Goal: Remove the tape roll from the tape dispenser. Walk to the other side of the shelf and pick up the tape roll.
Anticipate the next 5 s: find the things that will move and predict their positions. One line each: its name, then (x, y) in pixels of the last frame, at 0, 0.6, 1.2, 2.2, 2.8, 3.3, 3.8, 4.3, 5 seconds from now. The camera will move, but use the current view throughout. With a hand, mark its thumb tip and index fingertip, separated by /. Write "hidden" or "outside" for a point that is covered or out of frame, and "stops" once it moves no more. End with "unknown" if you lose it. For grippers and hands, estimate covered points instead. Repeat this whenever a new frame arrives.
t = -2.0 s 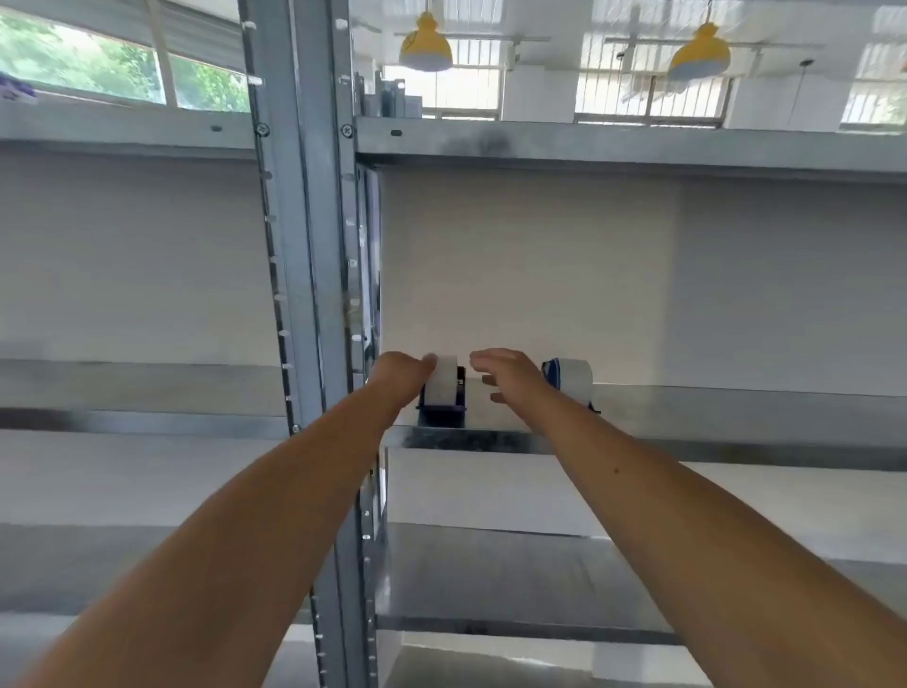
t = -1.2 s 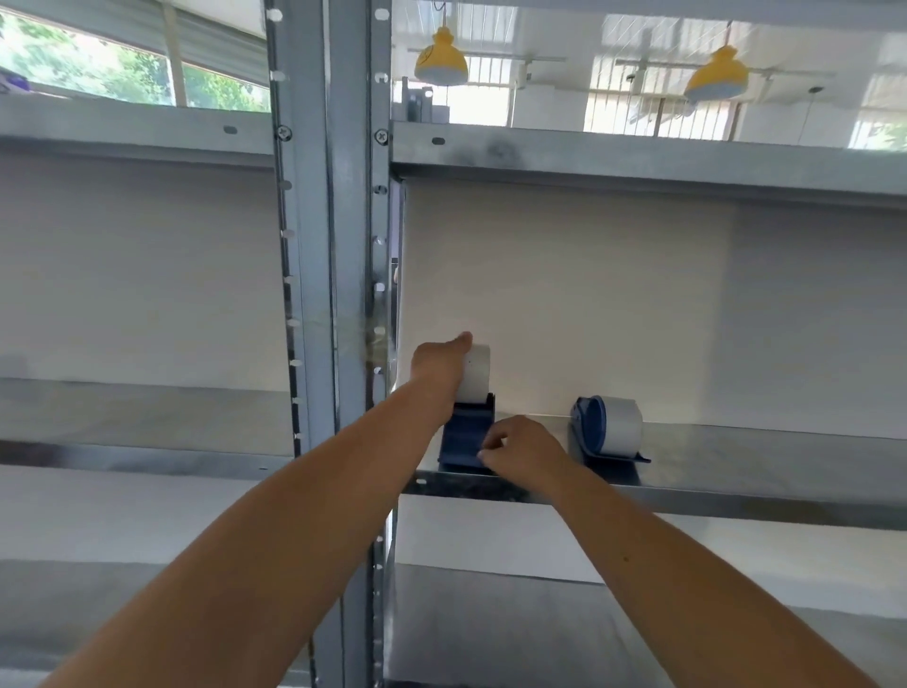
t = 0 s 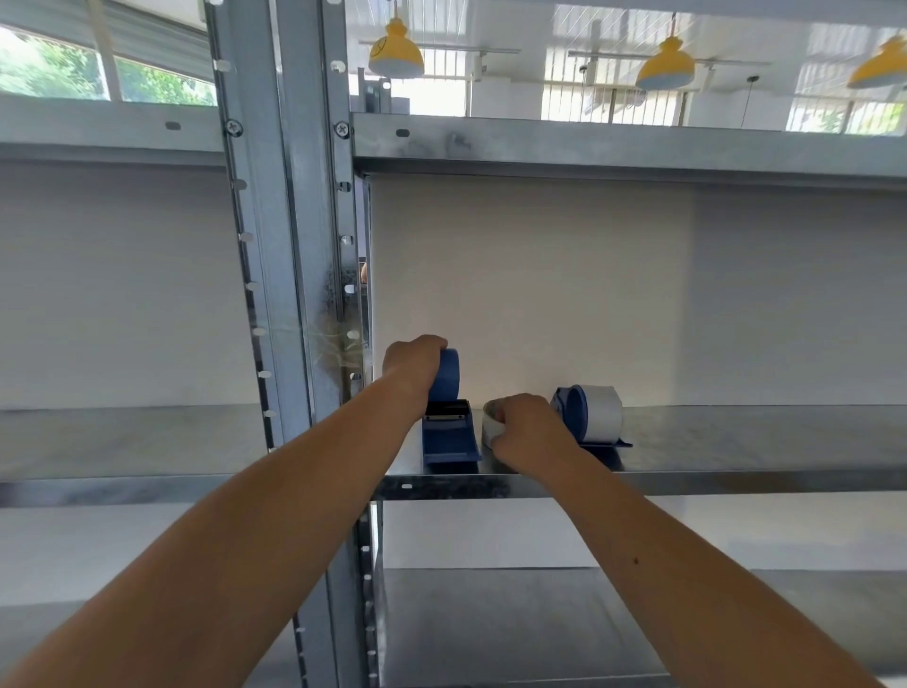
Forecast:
blue tape dispenser: (448, 418) (449, 418) (450, 419) (443, 442) (443, 442) hidden hidden hidden hidden
left hand: (444, 342)/(429, 357) (437, 333)/(429, 357) (438, 335)/(431, 359) (495, 345)/(487, 323) (694, 373)/(669, 326) outside unknown
right hand: (508, 445)/(491, 430) (486, 397)/(486, 381) (475, 405)/(469, 386) (496, 379)/(511, 336) (703, 400)/(744, 356) outside unknown

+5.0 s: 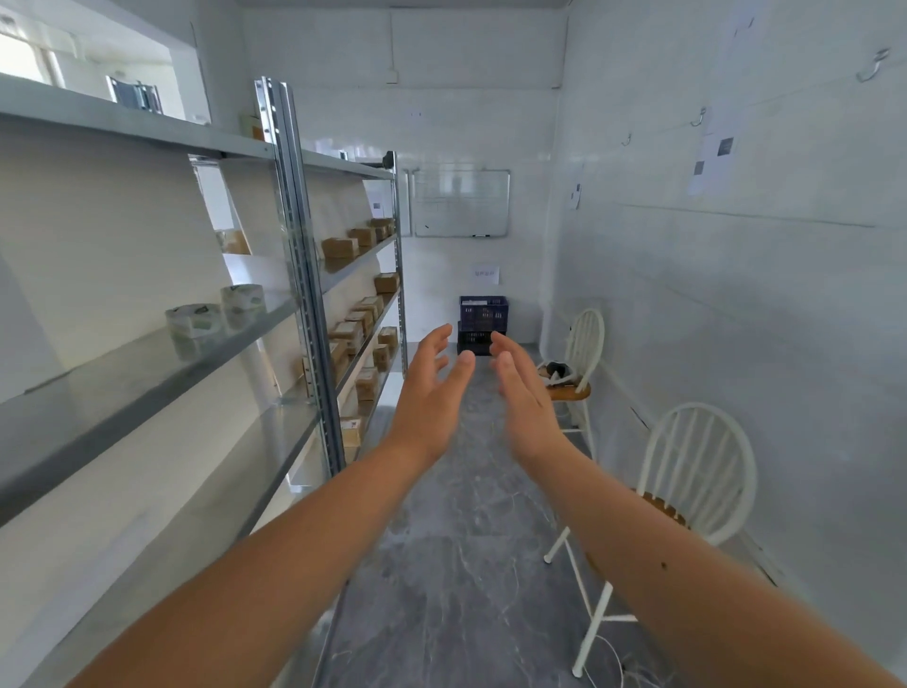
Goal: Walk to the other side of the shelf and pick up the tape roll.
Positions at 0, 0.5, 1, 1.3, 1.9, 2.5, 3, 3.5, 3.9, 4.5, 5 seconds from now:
clear tape roll with green print: (194, 321) (194, 321) (194, 321) (194, 321) (194, 321) (194, 321) (194, 321) (204, 321) (200, 322) (254, 289) (261, 309)
left hand: (471, 349)/(454, 321) (464, 312)/(453, 296) (509, 276)/(498, 267) (498, 272)/(487, 262) (436, 262)/(426, 254) (325, 275)/(306, 271) (269, 279)/(250, 279) (218, 299)/(211, 307) (216, 312)/(212, 318) (251, 256)/(255, 274) (257, 276)/(261, 291)
right hand: (502, 353)/(493, 333) (486, 318)/(485, 305) (521, 286)/(517, 278) (516, 271)/(512, 264) (444, 261)/(437, 254) (339, 264)/(321, 267) (298, 263)/(281, 264) (287, 263)/(269, 264) (282, 272)/(272, 272) (270, 255)/(253, 272) (270, 276)/(257, 291)

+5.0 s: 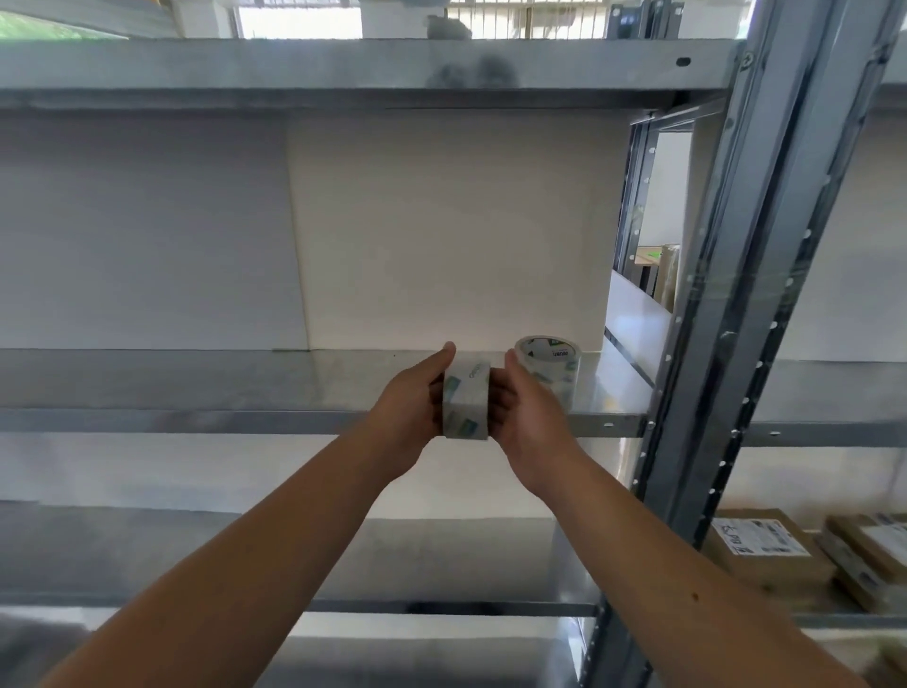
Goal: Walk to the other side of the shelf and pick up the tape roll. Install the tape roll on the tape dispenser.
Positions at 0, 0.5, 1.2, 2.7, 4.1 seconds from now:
clear tape roll with green print: (466, 399) (349, 451) outside outside outside
left hand: (449, 346)/(477, 372) (322, 398)/(354, 417) outside unknown
right hand: (505, 354)/(472, 369) (386, 397)/(351, 420) outside outside outside

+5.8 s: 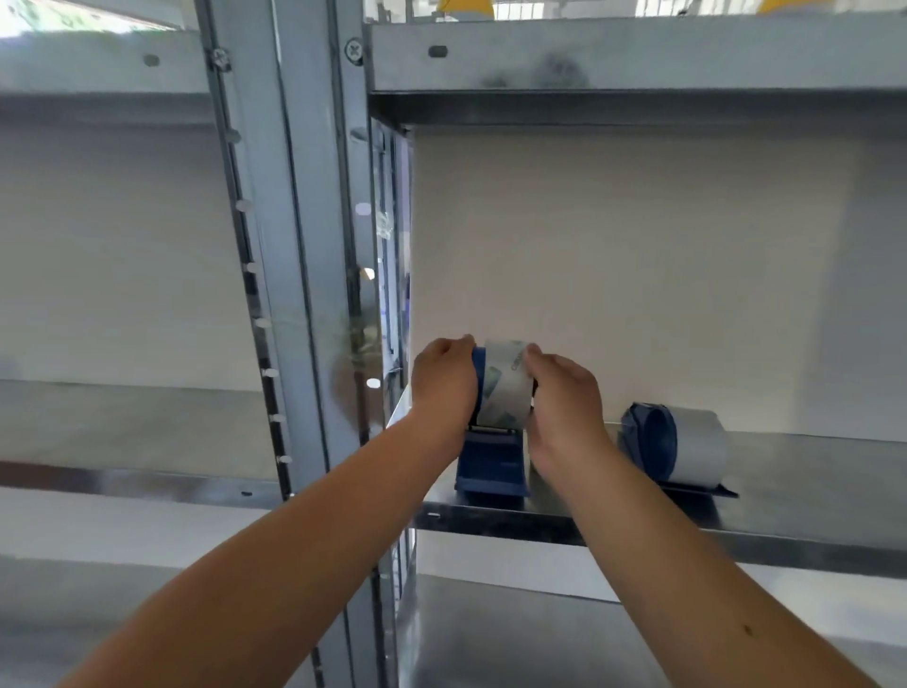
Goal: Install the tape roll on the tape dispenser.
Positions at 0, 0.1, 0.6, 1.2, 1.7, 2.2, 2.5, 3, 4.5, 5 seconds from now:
blue tape dispenser: (490, 448) (490, 448) (496, 454) (499, 298) (494, 325) (494, 329) (518, 351) (527, 446) (468, 430) (480, 459)
clear tape roll with green print: (505, 384) (499, 383) (496, 383) (515, 358) (532, 382) (526, 390) (544, 403) (534, 389) (486, 409) (495, 428)
left hand: (463, 336)/(472, 348) (462, 339)/(473, 349) (449, 325)/(486, 354) (524, 338)/(543, 346) (541, 374)/(524, 398) (542, 390)/(547, 395) (557, 439)/(558, 411) (529, 407)/(549, 367) (479, 409)/(491, 396) (495, 409)/(491, 414)
right hand: (525, 348)/(511, 368) (516, 347)/(502, 362) (491, 361)/(498, 372) (542, 362)/(532, 360) (532, 313)/(530, 331) (536, 297)/(527, 311) (549, 281)/(538, 292) (559, 330)/(567, 337) (500, 442)/(481, 422) (535, 437)/(514, 435)

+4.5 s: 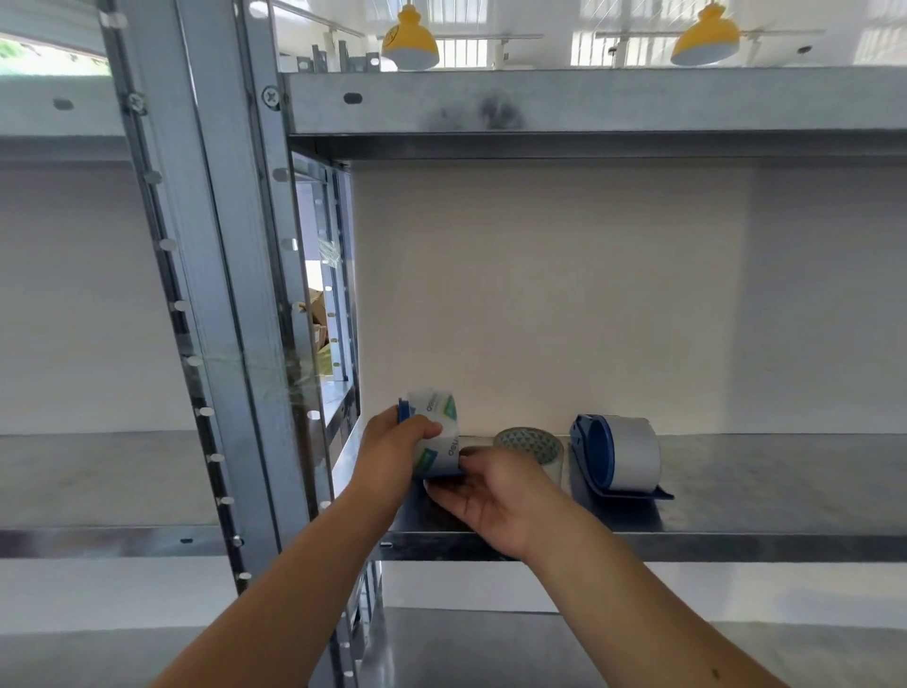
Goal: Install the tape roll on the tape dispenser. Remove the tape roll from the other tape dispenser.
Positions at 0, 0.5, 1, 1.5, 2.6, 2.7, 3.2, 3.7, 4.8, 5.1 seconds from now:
blue tape dispenser: (421, 454) (433, 482) (434, 485) hidden (430, 464) stops
clear tape roll with green print: (434, 433) (442, 451) (441, 453) (453, 452) stops
blue tape dispenser: (605, 464) (605, 464) (605, 464) (605, 464) (605, 464) (605, 464) (605, 464) (728, 479) (674, 450) (655, 446)
white tape roll: (631, 454) (631, 454) (631, 454) (631, 454) (631, 454) (631, 454) (631, 454) (627, 419) (701, 410) (698, 456)
left hand: (428, 432)/(439, 418) (441, 432)/(440, 437) (419, 423)/(420, 444) (488, 430)/(471, 371) (635, 472)/(618, 423) (626, 470)/(605, 418) (619, 482)/(585, 416) (618, 422)/(615, 408) (622, 376)/(616, 393) (602, 377)/(613, 385)
right hand: (449, 464)/(430, 446) (483, 457)/(464, 456) (470, 444)/(461, 469) (565, 423)/(543, 420) (803, 505)/(743, 469) (785, 479)/(741, 459) (708, 457)/(662, 433) (692, 460)/(654, 437) (706, 427)/(692, 408) (697, 473)/(680, 442)

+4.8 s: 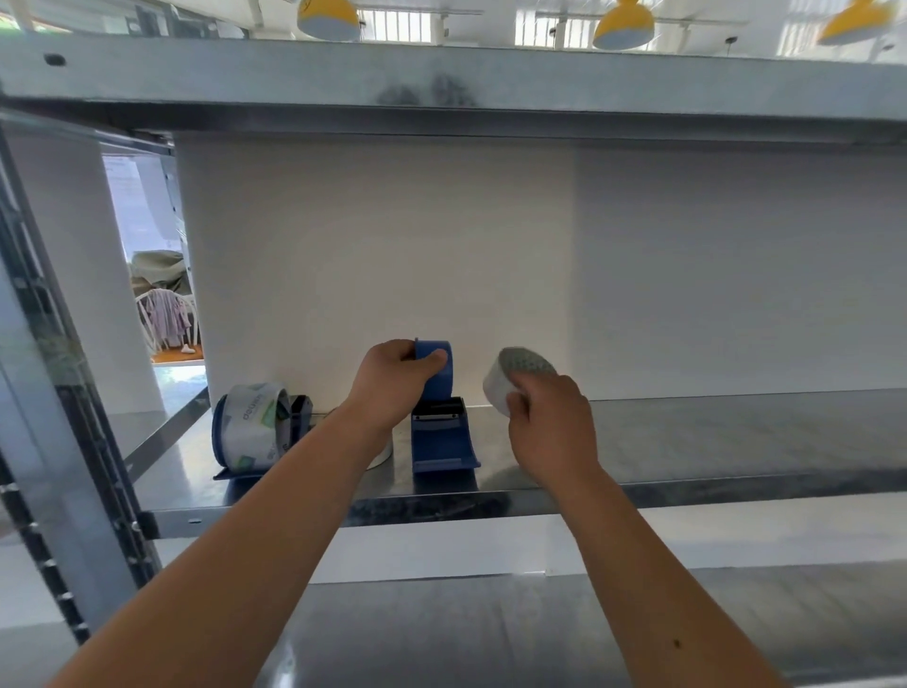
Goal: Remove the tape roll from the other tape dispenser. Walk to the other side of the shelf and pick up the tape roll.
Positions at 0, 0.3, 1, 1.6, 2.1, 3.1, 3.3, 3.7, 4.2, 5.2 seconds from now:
white tape roll: (517, 379) (516, 422) (518, 424) (518, 424) hidden hidden hidden hidden hidden hidden
left hand: (439, 349)/(433, 365) (421, 351)/(426, 357) (401, 336)/(401, 318) (670, 460)/(688, 433) outside unknown
right hand: (516, 394)/(512, 378) (509, 437)/(503, 409) (502, 411)/(508, 392) (806, 496)/(781, 457) unknown

